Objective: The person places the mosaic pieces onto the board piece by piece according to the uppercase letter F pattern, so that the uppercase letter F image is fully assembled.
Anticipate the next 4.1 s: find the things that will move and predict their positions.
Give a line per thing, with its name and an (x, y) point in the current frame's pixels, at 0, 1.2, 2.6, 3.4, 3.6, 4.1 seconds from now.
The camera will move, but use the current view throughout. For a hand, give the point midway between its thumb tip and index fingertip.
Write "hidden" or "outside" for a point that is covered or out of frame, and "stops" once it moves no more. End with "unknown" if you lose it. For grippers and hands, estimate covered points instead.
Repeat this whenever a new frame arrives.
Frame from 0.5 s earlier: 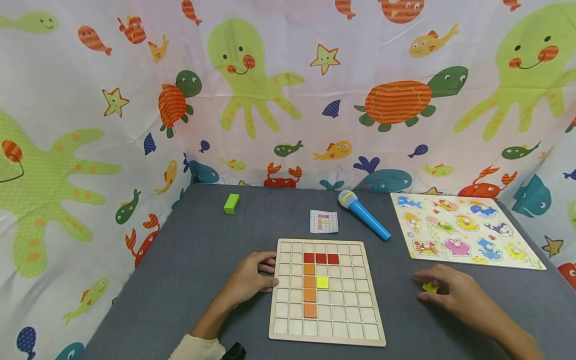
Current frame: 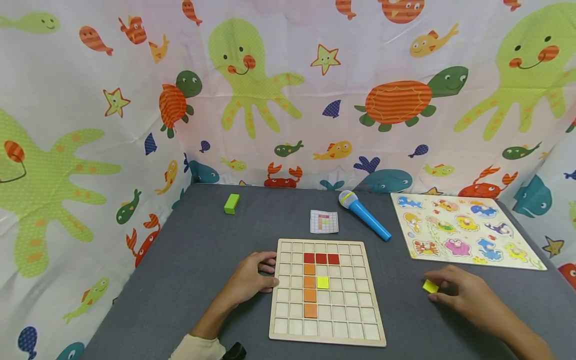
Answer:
yellow square mosaic tile: (430, 286) (422, 285) (354, 280) (337, 282) (336, 283) hidden
right hand: (425, 286) (420, 286) (352, 280) (336, 282) (335, 282) unknown

